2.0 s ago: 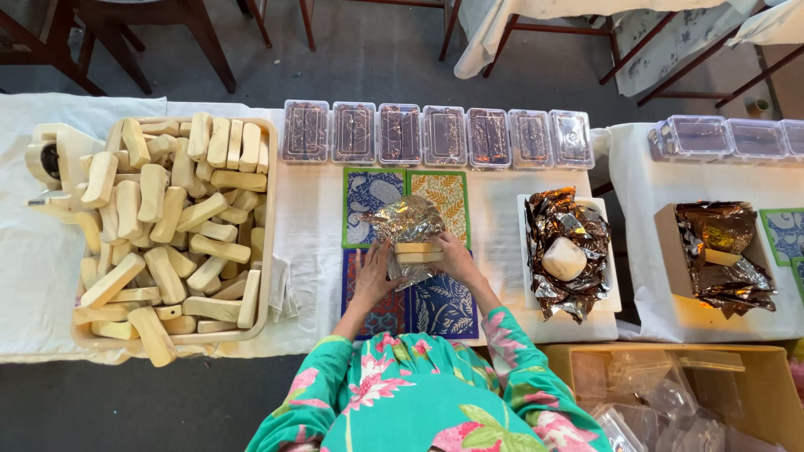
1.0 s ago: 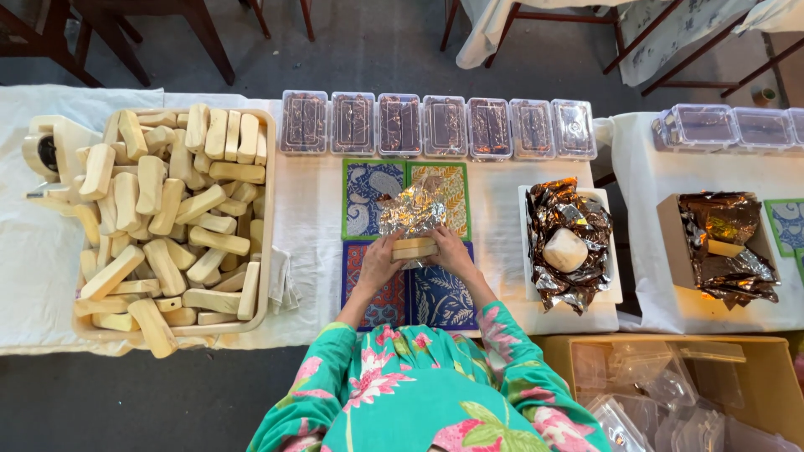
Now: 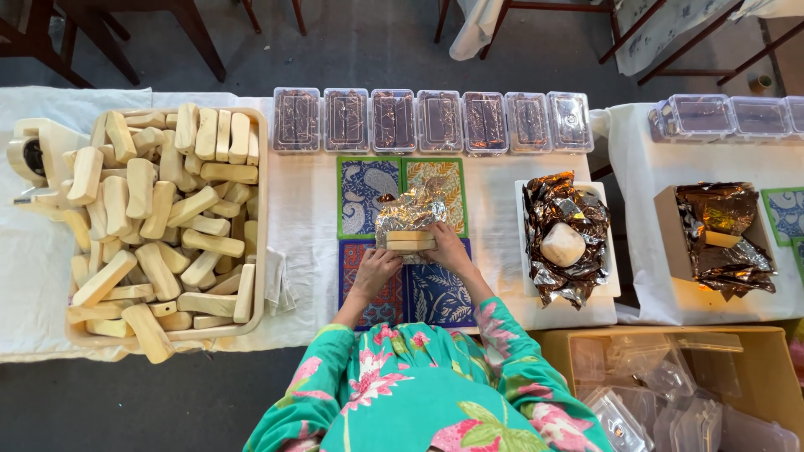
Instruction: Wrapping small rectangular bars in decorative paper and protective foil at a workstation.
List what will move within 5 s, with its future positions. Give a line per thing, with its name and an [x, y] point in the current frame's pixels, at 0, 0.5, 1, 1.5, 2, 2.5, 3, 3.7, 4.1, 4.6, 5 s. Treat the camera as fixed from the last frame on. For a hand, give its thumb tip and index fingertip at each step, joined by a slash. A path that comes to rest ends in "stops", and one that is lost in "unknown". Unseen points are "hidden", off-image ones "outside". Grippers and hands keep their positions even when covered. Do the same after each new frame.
left hand: [401, 267]/[400, 262] [402, 266]/[402, 260] [394, 259]/[386, 246] [386, 254]/[374, 249] [391, 268]/[401, 258] [388, 262]/[391, 254] [405, 259]/[403, 226] [395, 254]/[395, 243] [393, 251]/[393, 240] [395, 246]/[392, 239] [390, 239]/[386, 236]
right hand: [423, 253]/[419, 229] [426, 254]/[423, 224] [425, 252]/[422, 226] [425, 254]/[420, 228] [423, 254]/[418, 229] [411, 262]/[417, 220] [418, 255]/[415, 230] [419, 255]/[415, 233] [417, 250]/[410, 235] [416, 243]/[416, 238] [416, 234]/[421, 232]

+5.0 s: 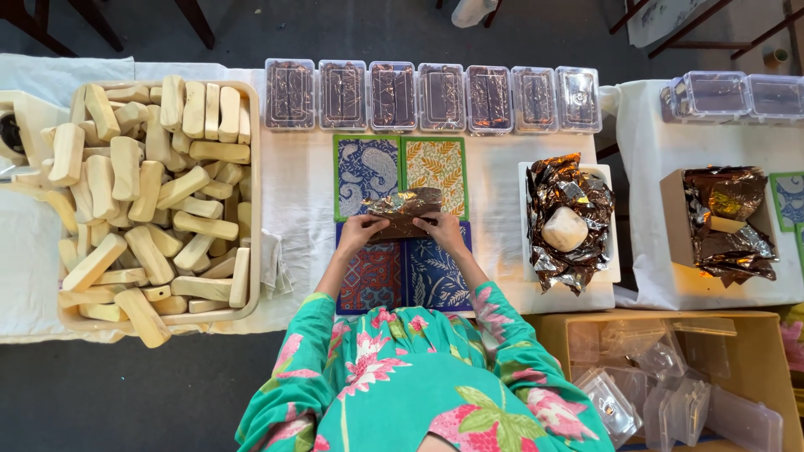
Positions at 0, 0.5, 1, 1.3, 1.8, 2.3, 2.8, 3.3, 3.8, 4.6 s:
left hand: [387, 224]/[383, 220] [375, 212]/[371, 209] [403, 236]/[401, 217] [404, 234]/[401, 217] [401, 239]/[400, 211] [385, 236]/[385, 208] [373, 200]/[360, 185] [394, 209]/[374, 196] [392, 214]/[382, 205] [392, 213]/[385, 208]
right hand: [414, 219]/[419, 217] [415, 221]/[419, 218] [416, 221]/[421, 218] [414, 220]/[416, 205] [413, 240]/[408, 212] [412, 238]/[406, 208] [414, 240]/[411, 209] [416, 237]/[411, 208] [414, 232]/[417, 201] [424, 219]/[417, 208]

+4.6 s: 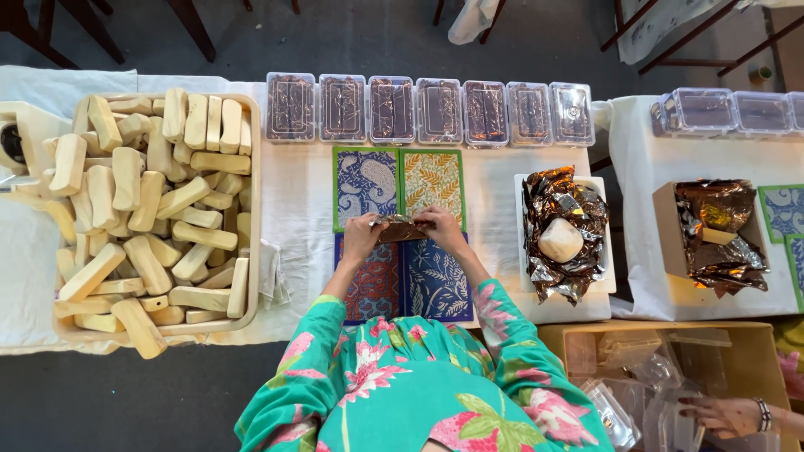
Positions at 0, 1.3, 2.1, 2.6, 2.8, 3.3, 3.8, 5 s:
left hand: [389, 223]/[382, 218] [395, 235]/[400, 220] [360, 230]/[373, 220] [381, 234]/[398, 213] [384, 230]/[395, 214] [379, 234]/[396, 219] [379, 233]/[395, 219] [388, 233]/[395, 219]
right hand: [421, 228]/[414, 218] [418, 235]/[413, 223] [417, 222]/[416, 217] [420, 222]/[416, 216] [420, 219]/[419, 216] [444, 209]/[452, 212] [454, 209]/[461, 206] [413, 230]/[406, 218]

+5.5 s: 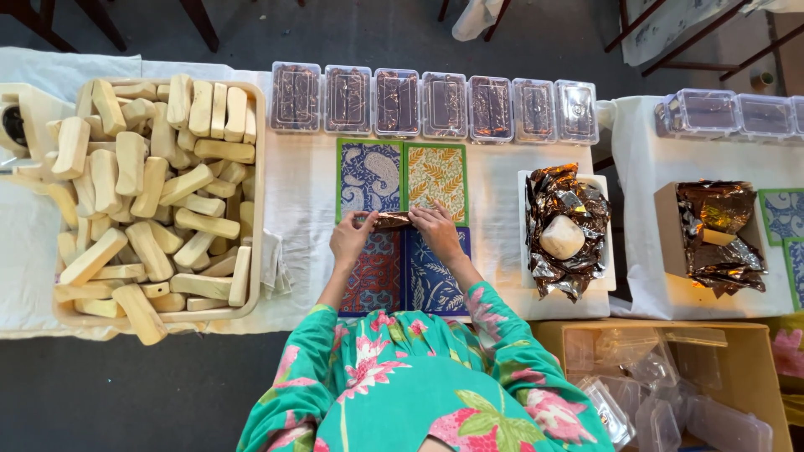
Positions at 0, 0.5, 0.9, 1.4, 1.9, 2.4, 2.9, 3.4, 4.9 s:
shiny brown and silver foil wrapper: [396, 220] [398, 219] [397, 220] [402, 219] [410, 219] [411, 220] [353, 169] [347, 168] [343, 168]
left hand: [374, 212]/[364, 214] [374, 225]/[363, 208] [374, 235]/[363, 206] [397, 232]/[398, 210] [393, 227]/[398, 212] [392, 226]/[396, 212] [349, 175]/[342, 174] [343, 177]/[336, 178] [236, 222]/[237, 206]
right hand: [414, 223]/[409, 213] [414, 223]/[409, 213] [413, 223]/[408, 213] [413, 224]/[407, 214] [433, 208]/[444, 200] [444, 208]/[453, 200] [444, 215]/[451, 206] [443, 221]/[449, 212] [450, 228]/[455, 218]

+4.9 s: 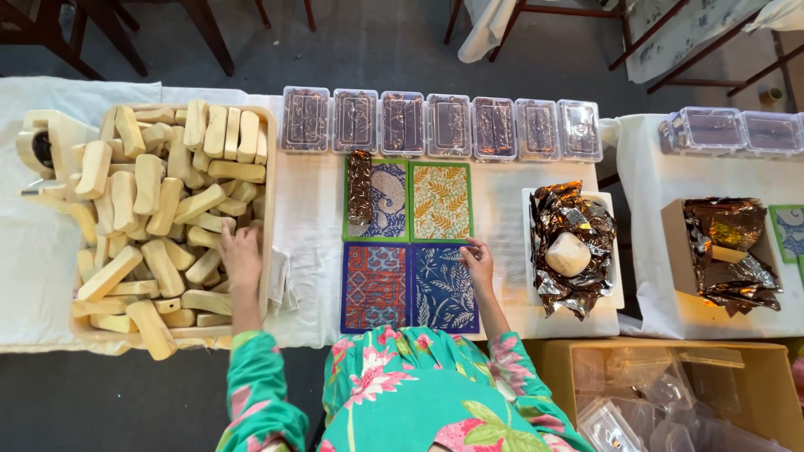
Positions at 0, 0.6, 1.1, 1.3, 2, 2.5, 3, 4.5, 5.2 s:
pale wooden bar: [214, 240] [214, 235] [322, 232] [388, 248] [407, 243] [409, 243] [416, 240] [426, 230] [417, 232]
pale wooden bar: [251, 293] [251, 293] [251, 293] [251, 293] [248, 282] [260, 262] [404, 238] [403, 230] [408, 241]
white wiping cloth: [283, 279] [283, 279] [283, 279] [283, 279] [283, 279] [283, 279] [283, 279] [402, 262] [422, 226]
left hand: [254, 240]/[256, 224] [243, 234]/[244, 230] [336, 236]/[323, 221] [381, 245]/[375, 231] [258, 256]/[252, 251] [253, 242]/[253, 234] [397, 247]/[390, 234] [398, 259]/[388, 238] [374, 254]/[375, 244]
right hand: [462, 247]/[467, 236] [428, 246]/[427, 237] [392, 268]/[392, 243] [384, 268]/[390, 246] [414, 265]/[418, 243] [413, 251]/[421, 235] [409, 254]/[419, 227] [408, 249]/[401, 246] [411, 247]/[425, 216]

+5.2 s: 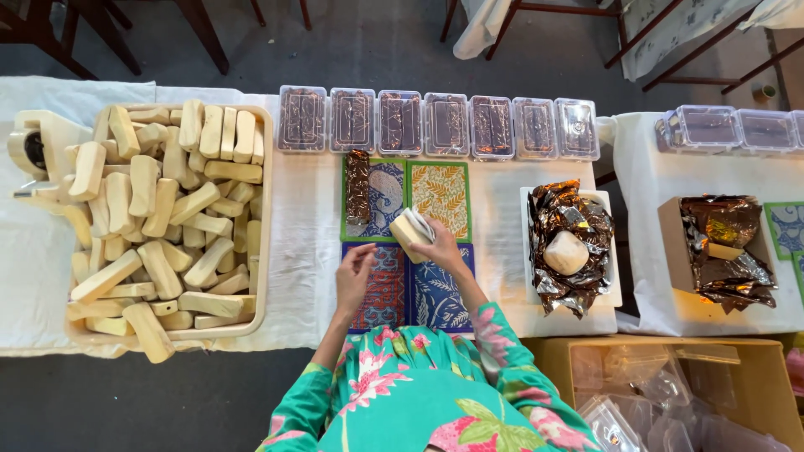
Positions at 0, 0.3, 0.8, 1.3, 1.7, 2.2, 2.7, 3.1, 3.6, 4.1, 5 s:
pale wooden bar: [415, 232] [408, 247] [403, 242] hidden hidden hidden [423, 239] [421, 234] [434, 235] hidden hidden
pale wooden bar: [406, 241] [398, 249] [392, 248] [399, 254] [401, 233] [402, 237] [404, 240] [384, 234] [400, 236] [399, 251] [408, 225]
white wiping cloth: [420, 226] [411, 238] [413, 236] [404, 231] [411, 241] [419, 234] [419, 238] [415, 248] [421, 248] [434, 234] [418, 245]
left hand: [371, 255]/[373, 245] [398, 246]/[384, 226] [384, 244]/[374, 223] [390, 242]/[377, 220] [404, 242]/[388, 225] [422, 253]/[423, 243] [426, 268]/[396, 219] [402, 251]/[363, 202] [414, 264]/[420, 246] [406, 258]/[383, 242] [401, 248]/[394, 227]
right hand: [409, 247]/[422, 216] [401, 254]/[403, 228] [422, 232]/[418, 222] [423, 237]/[412, 231] [420, 228]/[421, 206] [434, 221]/[420, 218] [434, 220]/[414, 217] [420, 227]/[410, 227] [436, 229]/[428, 228] [460, 223]/[445, 214] [436, 226]/[417, 220]

